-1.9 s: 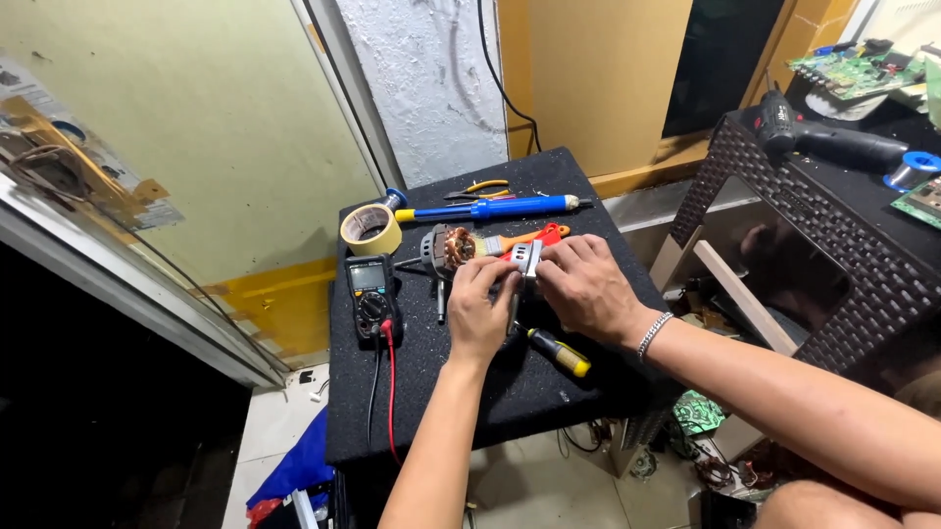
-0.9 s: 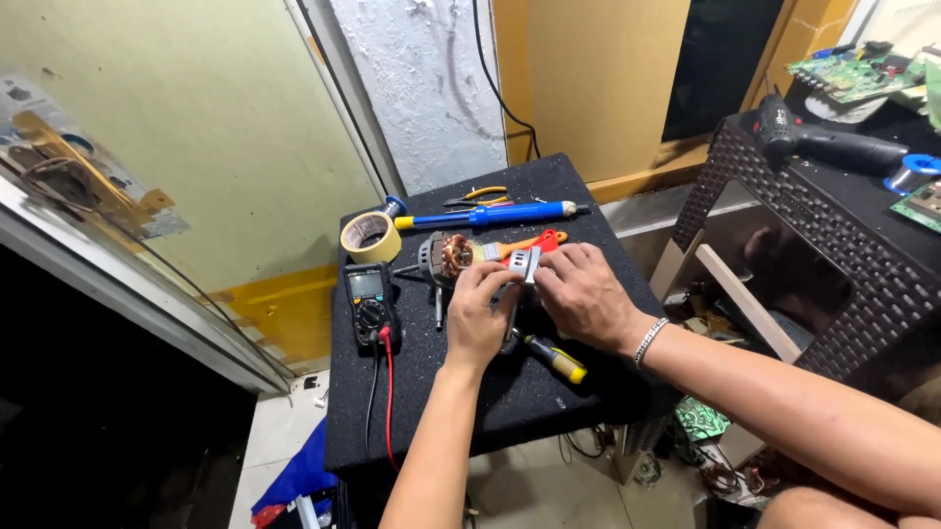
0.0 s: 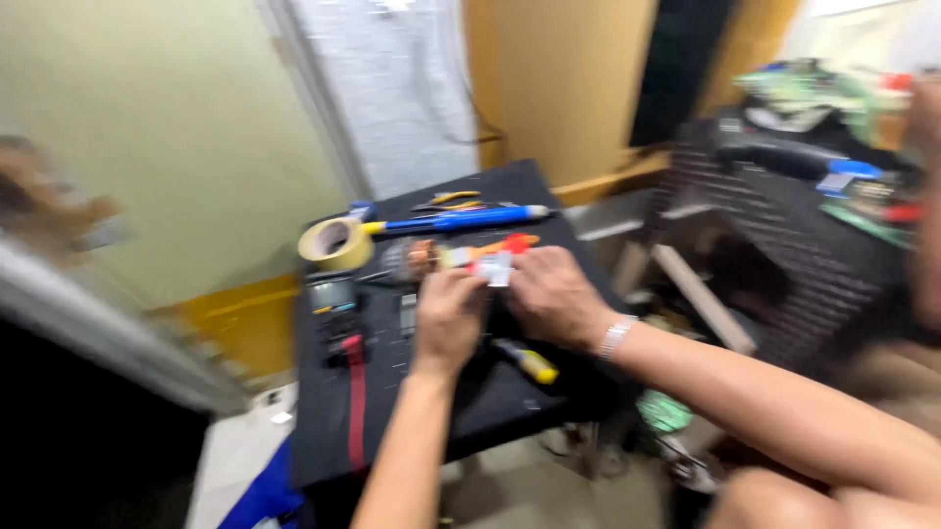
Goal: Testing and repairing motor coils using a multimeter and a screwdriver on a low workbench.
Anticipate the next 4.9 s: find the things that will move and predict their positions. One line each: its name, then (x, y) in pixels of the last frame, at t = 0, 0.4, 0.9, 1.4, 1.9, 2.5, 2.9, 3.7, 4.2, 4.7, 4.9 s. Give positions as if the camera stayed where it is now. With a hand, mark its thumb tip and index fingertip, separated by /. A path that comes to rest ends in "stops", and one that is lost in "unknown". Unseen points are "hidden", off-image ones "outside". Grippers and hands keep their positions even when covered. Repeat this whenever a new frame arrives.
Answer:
silver vented motor: (498, 275) (494, 249) (509, 260) (497, 271) (498, 268) (502, 271) (498, 269) stops
small steel wrench: hidden (470, 295) (476, 305) (483, 318) (479, 317) (482, 317) (485, 316) (478, 320) stops
left hand: (487, 287)/(488, 287) (474, 267)/(475, 256) (480, 279)/(491, 264) (486, 280)/(489, 278) (484, 284)/(487, 278) (486, 281)/(488, 272) (485, 278)/(490, 273) (488, 289)/(489, 284) (478, 294)/(480, 279) (484, 281)/(481, 275) (483, 282)/(483, 277)
right hand: (506, 287)/(516, 283) (522, 264)/(513, 244) (522, 277)/(509, 260) (500, 282)/(510, 274) (512, 278)/(515, 275) (511, 281)/(518, 280) (503, 281)/(514, 277) (496, 287)/(508, 281) outside (509, 210)/(500, 190) (513, 270)/(511, 256)

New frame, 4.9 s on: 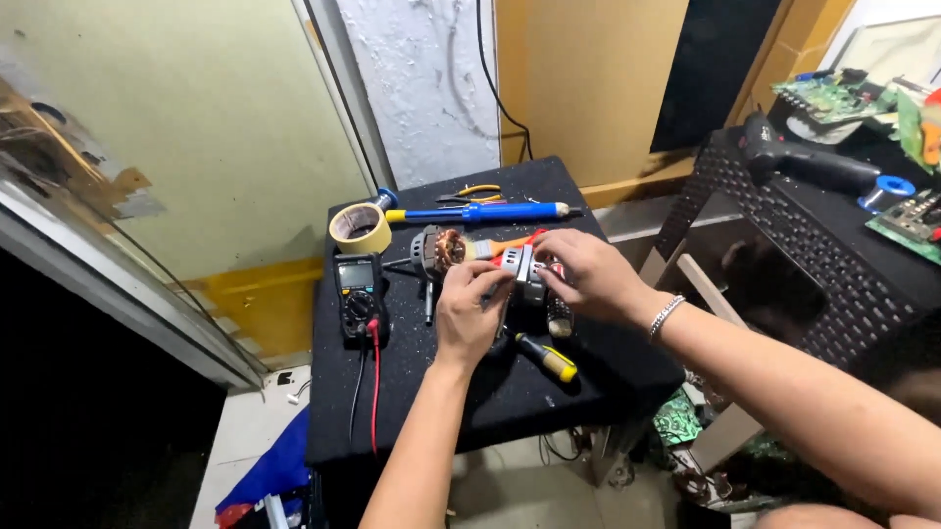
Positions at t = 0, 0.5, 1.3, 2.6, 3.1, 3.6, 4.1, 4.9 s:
right hand: (543, 271)/(542, 257) (525, 284)/(531, 275) (527, 283)/(532, 277) (533, 285)/(537, 277) (532, 283)/(533, 271) (532, 285)/(534, 270) (528, 281)/(533, 272) (570, 277)/(576, 267)

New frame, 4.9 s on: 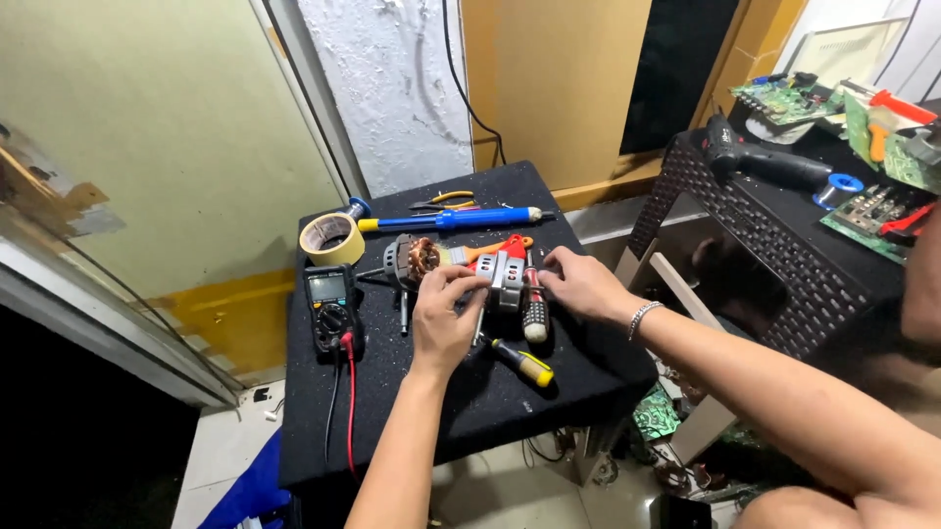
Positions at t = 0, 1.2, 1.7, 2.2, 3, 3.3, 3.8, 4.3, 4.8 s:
red-handled screwdriver: (534, 304) (564, 248) (558, 294) (554, 293) (556, 290) hidden hidden hidden hidden
right hand: (542, 277)/(548, 266) (559, 259)/(551, 236) (544, 300)/(553, 288) (546, 296)/(548, 285) (532, 282)/(543, 281) (527, 295)/(535, 284) (526, 294)/(533, 288) (520, 290)/(533, 296) (521, 293)/(536, 311)

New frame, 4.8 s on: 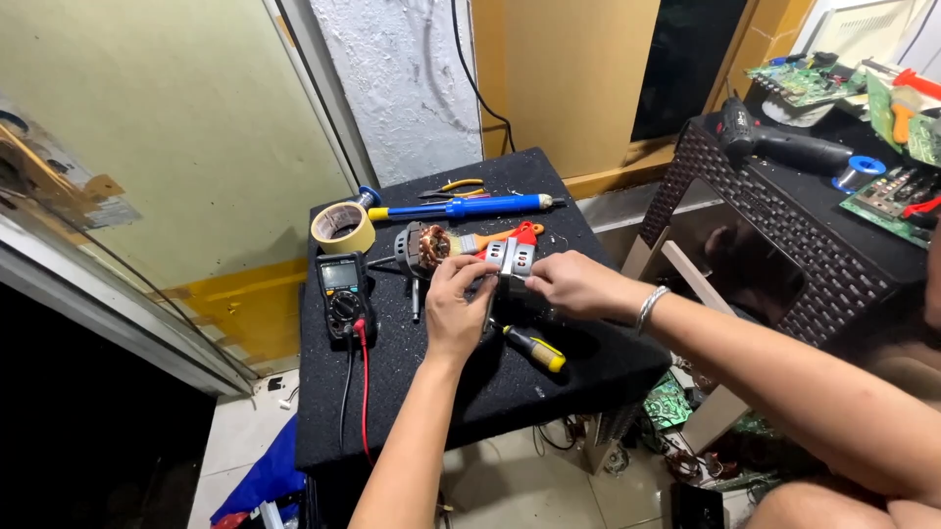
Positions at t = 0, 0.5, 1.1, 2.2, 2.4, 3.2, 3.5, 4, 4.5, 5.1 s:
right hand: (532, 280)/(547, 299) (532, 287)/(548, 301) (527, 283)/(541, 309) (574, 293)/(562, 275) (572, 291)/(561, 277) (561, 283)/(573, 284) (565, 296)/(570, 281) (562, 289)/(569, 286) (557, 286)/(571, 293) (551, 286)/(571, 306)

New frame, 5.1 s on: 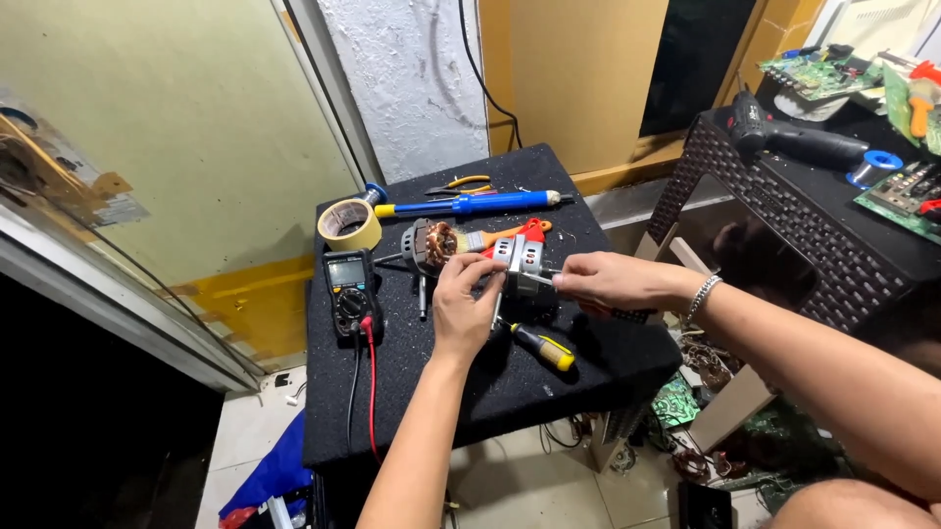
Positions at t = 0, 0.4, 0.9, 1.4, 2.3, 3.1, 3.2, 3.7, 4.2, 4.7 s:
red-handled screwdriver: (591, 298) (576, 279) (579, 272) (589, 272) (583, 277) (591, 283) (591, 280) (588, 279) (586, 273) (581, 272)
right hand: (559, 284)/(580, 305) (569, 296)/(571, 273) (570, 275)/(560, 254) (570, 273)/(567, 260) (573, 305)/(578, 278) (596, 300)/(590, 278) (599, 301)/(591, 275) (598, 292)/(599, 272) (600, 291)/(598, 258) (586, 284)/(597, 271)

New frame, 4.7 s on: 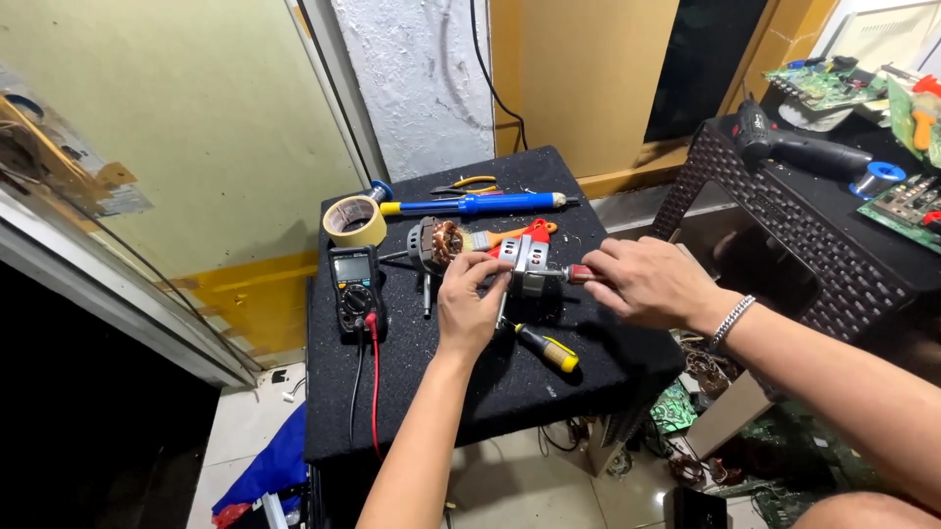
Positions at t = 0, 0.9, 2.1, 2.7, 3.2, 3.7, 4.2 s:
red-handled screwdriver: (587, 273) (579, 272) (582, 276) (564, 312) (540, 319) stops
right hand: (591, 285)/(603, 273) (581, 283)/(589, 268) (591, 278)/(581, 263) (560, 318)/(558, 301) (531, 274)/(532, 266) stops

